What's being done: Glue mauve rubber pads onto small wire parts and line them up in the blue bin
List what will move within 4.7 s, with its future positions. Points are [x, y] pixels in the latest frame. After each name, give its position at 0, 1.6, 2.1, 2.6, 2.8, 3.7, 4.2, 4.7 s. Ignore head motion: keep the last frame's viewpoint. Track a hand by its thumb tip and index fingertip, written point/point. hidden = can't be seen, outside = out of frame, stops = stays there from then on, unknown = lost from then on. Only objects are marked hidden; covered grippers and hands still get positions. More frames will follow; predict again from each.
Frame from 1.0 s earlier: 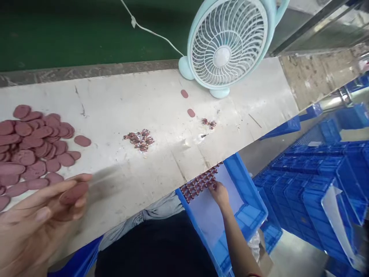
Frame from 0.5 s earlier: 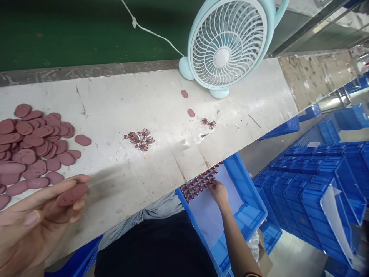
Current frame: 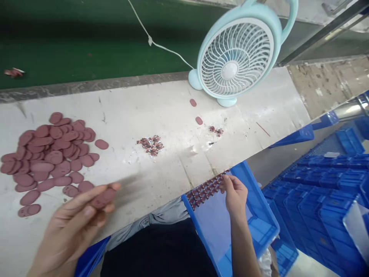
translucent glue bottle: [201, 148] [194, 188] [191, 190] hidden hidden hidden [203, 139] [203, 139]
mauve oval rubber pad: [104, 199] [132, 196] [131, 196] [132, 194] [127, 196] [103, 202] [100, 197] [123, 202]
small wire part: [14, 73] [14, 73] [14, 73] [14, 73] [14, 73] [49, 141] [70, 184] [94, 205]
left hand: [100, 203]/[100, 187] [130, 198]/[137, 183] [129, 199]/[136, 183] [130, 196]/[135, 181] [124, 199]/[131, 182] [94, 206]/[106, 189] [93, 203]/[100, 186] [119, 209]/[117, 194]
right hand: [225, 176]/[221, 179] [158, 194]/[162, 177] [158, 198]/[162, 179] unknown

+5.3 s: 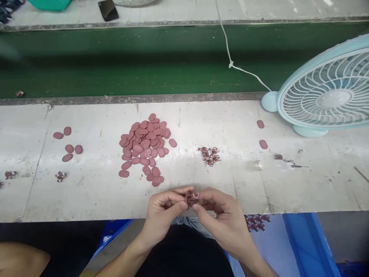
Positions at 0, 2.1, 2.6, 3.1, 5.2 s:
translucent glue bottle: [270, 165] [270, 165] [270, 165] [270, 165] [258, 221]
mauve oval rubber pad: hidden hidden hidden [168, 172] [205, 202]
right hand: [194, 204]/[191, 202] [272, 227]/[276, 226] [270, 227]/[273, 225] [292, 226]/[293, 226] [230, 213]/[238, 198]

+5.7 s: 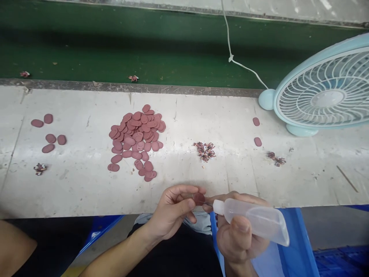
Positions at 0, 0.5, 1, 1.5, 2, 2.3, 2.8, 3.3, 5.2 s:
translucent glue bottle: [254, 219] [257, 213] [256, 165] stops
mauve oval rubber pad: [198, 199] [197, 199] [186, 196] [169, 196] [165, 188] [178, 191] [191, 200] [193, 202] hidden
small wire part: [134, 78] [134, 78] [134, 78] [134, 78] [173, 98] [201, 192] [197, 197] [199, 200] [273, 221]
left hand: [196, 201]/[196, 190] [195, 202]/[195, 190] [183, 200]/[185, 187] [166, 198]/[168, 187] [160, 191]/[161, 182] [174, 196]/[173, 186] [189, 205]/[186, 195] [193, 207]/[189, 203] unknown
right hand: [234, 213]/[239, 197] [258, 202]/[246, 189] [261, 160]/[246, 161] [173, 77]/[174, 75] [179, 94]/[174, 93] [201, 194]/[201, 188] [196, 203]/[196, 198] [199, 204]/[197, 202] [273, 218]/[274, 218]

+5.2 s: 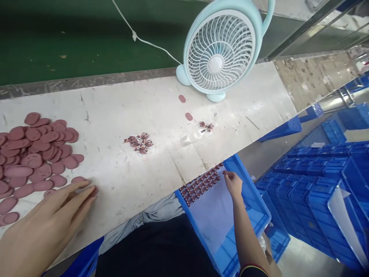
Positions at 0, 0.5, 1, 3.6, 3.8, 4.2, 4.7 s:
translucent glue bottle: [191, 138] [191, 138] [191, 138] hidden [173, 191] [180, 161] [185, 140]
mauve oval rubber pad: hidden hidden [89, 215] [122, 199] [121, 199] [112, 201] [82, 205]

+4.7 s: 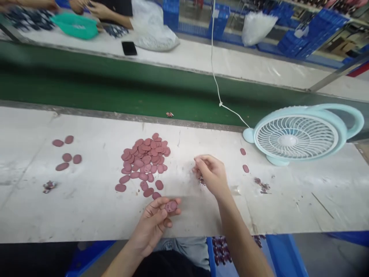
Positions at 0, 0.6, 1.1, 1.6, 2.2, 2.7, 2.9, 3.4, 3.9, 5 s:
mauve oval rubber pad: [171, 206] [161, 206] [182, 211] [189, 223] [190, 220] [191, 222] [192, 223] [195, 222] [269, 239] hidden
small wire part: [170, 115] [179, 159] [191, 213] [192, 223] [193, 219] [194, 219] [194, 219] [199, 218] [277, 244] [265, 245]
left hand: [168, 209]/[168, 201] [159, 207]/[159, 200] [179, 213]/[180, 204] [190, 230]/[187, 224] [191, 227]/[189, 227] [191, 227]/[190, 229] [191, 227]/[191, 228] [194, 228]/[193, 227] [162, 190]/[163, 186] [167, 205]/[170, 201]
right hand: [197, 158]/[195, 161] [171, 111]/[174, 110] [193, 215]/[193, 208] [194, 226]/[194, 217] [195, 223]/[194, 215] [195, 221]/[195, 215] [196, 223]/[196, 217] [199, 220]/[199, 213] [279, 245]/[278, 238] [263, 238]/[266, 238]

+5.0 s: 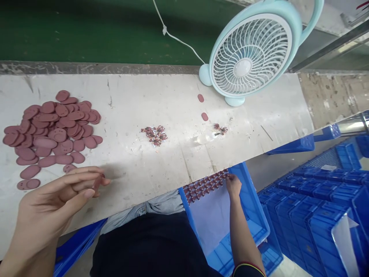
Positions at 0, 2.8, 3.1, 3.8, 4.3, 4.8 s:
translucent glue bottle: [204, 138] [174, 197] [177, 191] [179, 158] [180, 139] [180, 139]
mauve oval rubber pad: [97, 183] [141, 190] [139, 190] [118, 185] [113, 188] [122, 191]
small wire part: hidden hidden hidden hidden [161, 148] [132, 189]
left hand: [98, 184]/[99, 177] [136, 190]/[144, 179] [134, 190]/[142, 180] [110, 186]/[117, 178] [106, 187]/[113, 180] [119, 196]/[118, 185]
right hand: [227, 173]/[229, 172] [167, 195]/[169, 177] [183, 182]/[178, 170] [161, 151]/[160, 144] [162, 152]/[161, 149] [132, 191]/[127, 189]

